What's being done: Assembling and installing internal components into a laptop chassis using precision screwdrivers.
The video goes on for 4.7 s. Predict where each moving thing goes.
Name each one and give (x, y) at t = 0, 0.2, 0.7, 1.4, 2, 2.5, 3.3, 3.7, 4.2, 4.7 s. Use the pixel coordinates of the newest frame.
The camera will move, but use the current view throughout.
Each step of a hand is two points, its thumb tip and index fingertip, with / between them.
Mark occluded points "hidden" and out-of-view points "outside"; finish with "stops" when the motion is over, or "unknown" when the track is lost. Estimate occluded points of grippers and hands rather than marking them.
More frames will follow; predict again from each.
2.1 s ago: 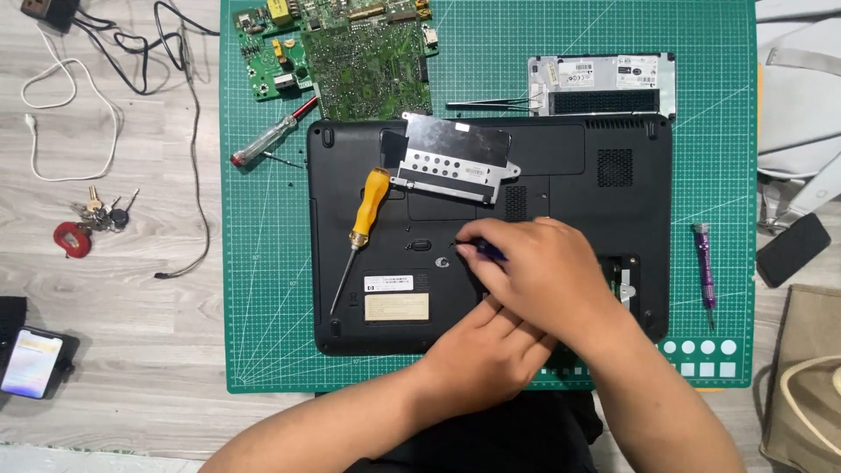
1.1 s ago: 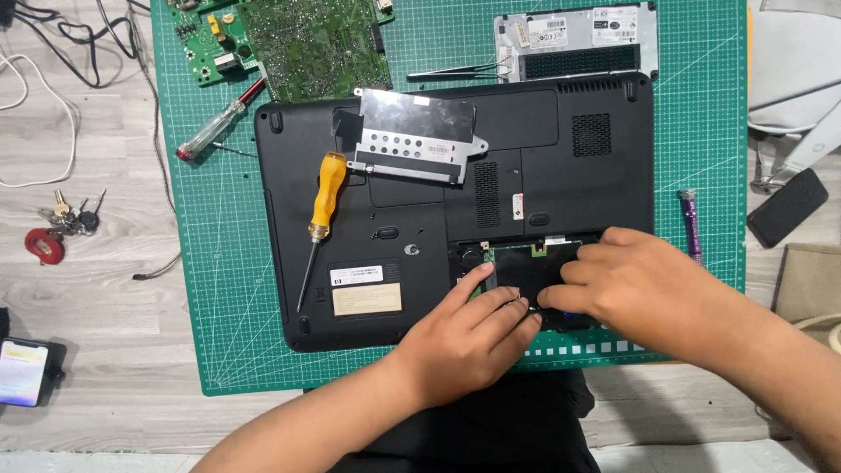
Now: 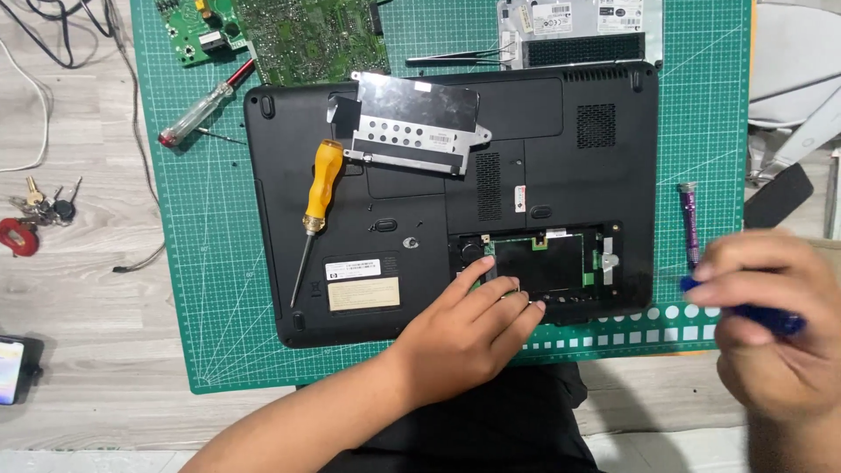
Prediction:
blue-handled screwdriver: (749, 310) (624, 283) (607, 277) (594, 281) (563, 295) (593, 290) (589, 302) (618, 316) (762, 353) (743, 331)
left hand: (523, 323)/(538, 304) (522, 321)/(538, 302) (525, 317)/(537, 300) (523, 317)/(535, 301) (522, 319)/(534, 301) (527, 313)/(546, 278) (548, 293)/(542, 292) (551, 294)/(549, 290) (544, 300)/(541, 294) (537, 292)/(533, 289)
right hand: (708, 318)/(688, 294) (650, 293)/(672, 254) (615, 270)/(633, 236) (603, 279)/(610, 257) (591, 289)/(594, 315) (600, 301)/(602, 270) (608, 329)/(600, 305) (646, 357)/(639, 347) (818, 359)/(781, 345) (793, 334)/(794, 321)

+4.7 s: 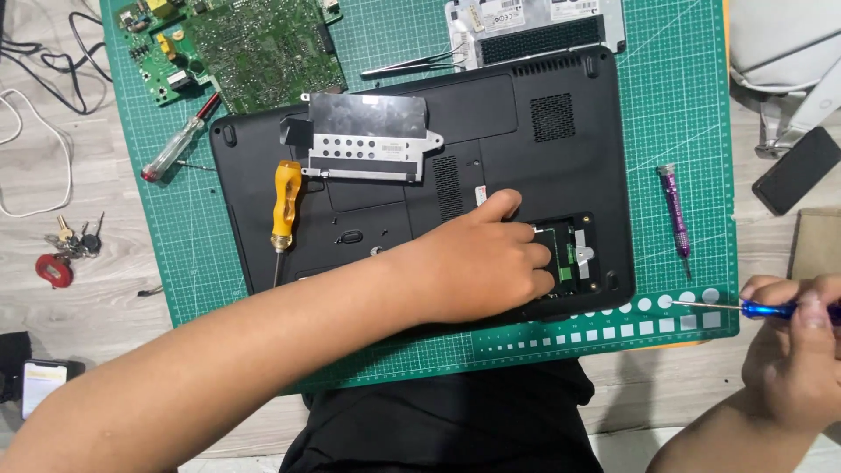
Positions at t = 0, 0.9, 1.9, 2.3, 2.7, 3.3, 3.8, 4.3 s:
blue-handled screwdriver: (756, 309) (590, 267) (418, 303) (432, 295) (465, 276) (422, 292) (429, 298) (487, 349)
left hand: (522, 282)/(520, 279) (329, 243)/(323, 239) (331, 298)/(320, 274) (328, 302)/(325, 275) (328, 301)/(325, 279) (328, 306)/(329, 293) (333, 308)/(330, 294) (396, 313)/(377, 292)
right hand: (811, 309)/(811, 294) (612, 301)/(648, 287) (432, 345)/(415, 339) (438, 336)/(421, 332) (472, 319)/(453, 320) (429, 347)/(414, 331) (440, 328)/(430, 335) (510, 385)/(508, 389)

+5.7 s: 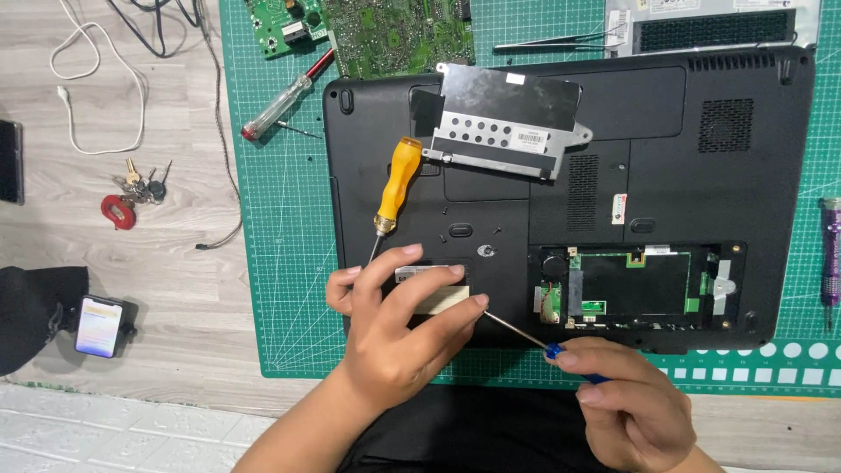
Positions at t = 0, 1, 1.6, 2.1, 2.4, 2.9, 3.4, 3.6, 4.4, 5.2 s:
blue-handled screwdriver: (556, 352) (562, 389) (579, 390) (768, 286) (734, 285) (731, 285) (736, 272) (736, 270) (709, 273) (705, 263)
left hand: (477, 312)/(481, 302) (487, 323)/(493, 321) (491, 316)/(494, 309) (489, 313)/(490, 302) (489, 311)/(490, 301) (490, 314)/(490, 301) (491, 310)/(490, 300) (491, 309)/(491, 299) (488, 313)/(488, 300) (508, 317)/(515, 304)
right hand: (576, 391)/(591, 391) (557, 397)/(575, 412) (568, 394)/(594, 404) (745, 275)/(834, 277) (712, 273)/(787, 284) (708, 273)/(784, 284) (718, 267)/(793, 268) (719, 262)/(792, 263) (714, 272)/(770, 273) (704, 266)/(777, 254)

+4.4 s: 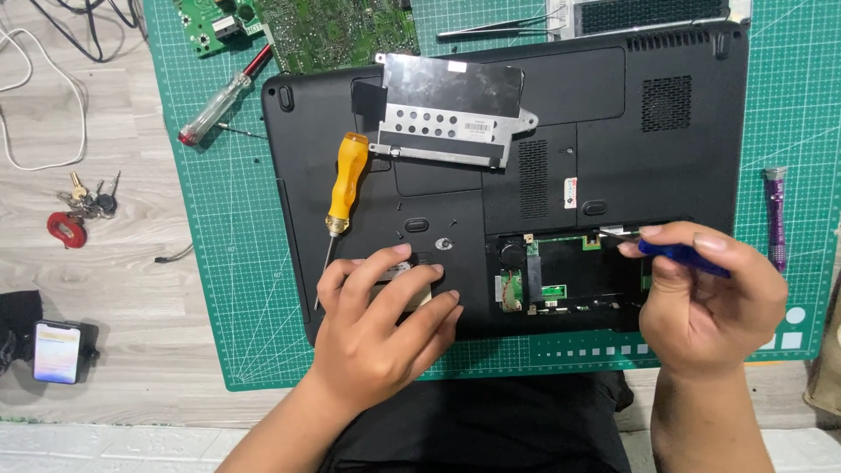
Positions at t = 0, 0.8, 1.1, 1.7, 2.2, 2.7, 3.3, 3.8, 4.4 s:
blue-handled screwdriver: (661, 250) (656, 240) (650, 233) (659, 236) (691, 303) (688, 310) (684, 302) (663, 301) (647, 308)
left hand: (451, 306)/(449, 294) (469, 309)/(474, 296) (572, 277)/(613, 228) (565, 259)/(570, 239) (586, 288)/(606, 251) (589, 304)/(593, 288) (581, 288)/(574, 276) (584, 276)/(576, 259) (577, 264)/(582, 249)
right hand: (666, 248)/(716, 245) (656, 243)/(720, 227) (650, 227)/(683, 204) (669, 226)/(701, 214) (729, 334)/(786, 310) (745, 334)/(798, 315) (739, 329)/(785, 301) (697, 327)/(734, 310) (617, 314)/(689, 333)

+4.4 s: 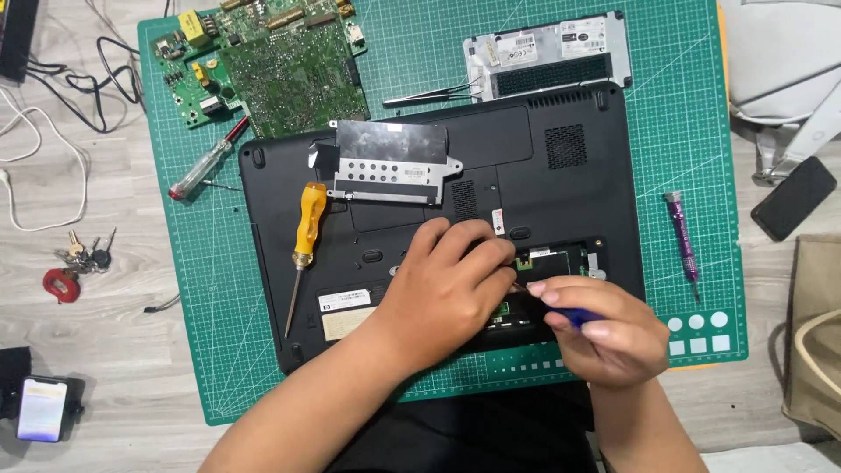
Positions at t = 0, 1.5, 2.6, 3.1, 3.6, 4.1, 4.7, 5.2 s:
blue-handled screwdriver: (566, 311) (615, 246) (582, 253) (572, 256) (569, 249) (566, 251) stops
left hand: (506, 277)/(508, 265) (468, 343)/(464, 319) (502, 324)/(520, 289) (505, 323)/(523, 283) (515, 310)/(528, 272) stops
right hand: (547, 320)/(597, 327) (598, 250)/(657, 236) (572, 254)/(619, 243) (556, 262)/(597, 246) (562, 244)/(593, 232) (560, 241)/(590, 235) (559, 248)/(571, 247) (552, 255)/(580, 242)

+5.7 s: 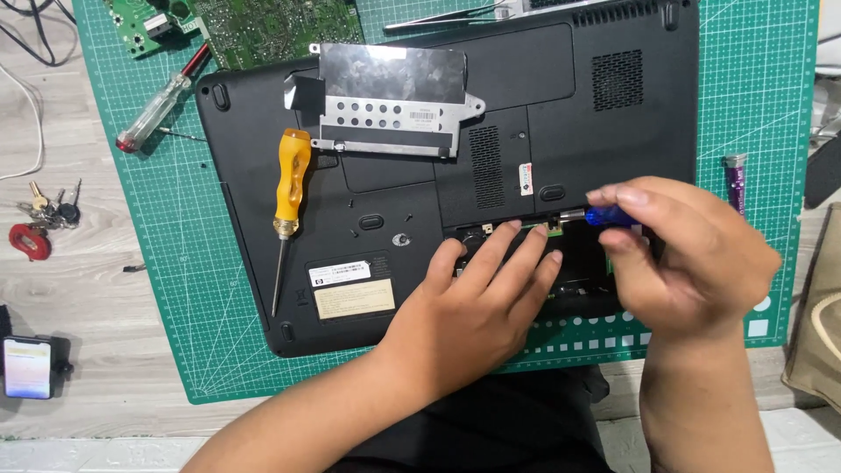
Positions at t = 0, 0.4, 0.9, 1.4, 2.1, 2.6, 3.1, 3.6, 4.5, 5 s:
blue-handled screwdriver: (601, 217) (600, 219) (594, 221) (584, 228) (585, 218) (595, 215) (618, 212) (633, 214) (615, 297) (604, 283)
left hand: (529, 292)/(549, 244) (529, 292)/(550, 246) (531, 290)/(548, 246) (532, 292)/(548, 246) (533, 292)/(550, 247) (529, 293)/(550, 247) (528, 292)/(550, 248) (535, 321)/(550, 256) (430, 296)/(435, 285) (375, 255)/(367, 236)
right hand: (593, 215)/(622, 198) (604, 201)/(635, 205) (579, 216)/(625, 201) (584, 220)/(605, 216) (560, 210)/(593, 206) (589, 220)/(626, 198) (598, 205)/(661, 178) (635, 211)/(694, 168) (637, 302)/(701, 254) (622, 291)/(683, 239)

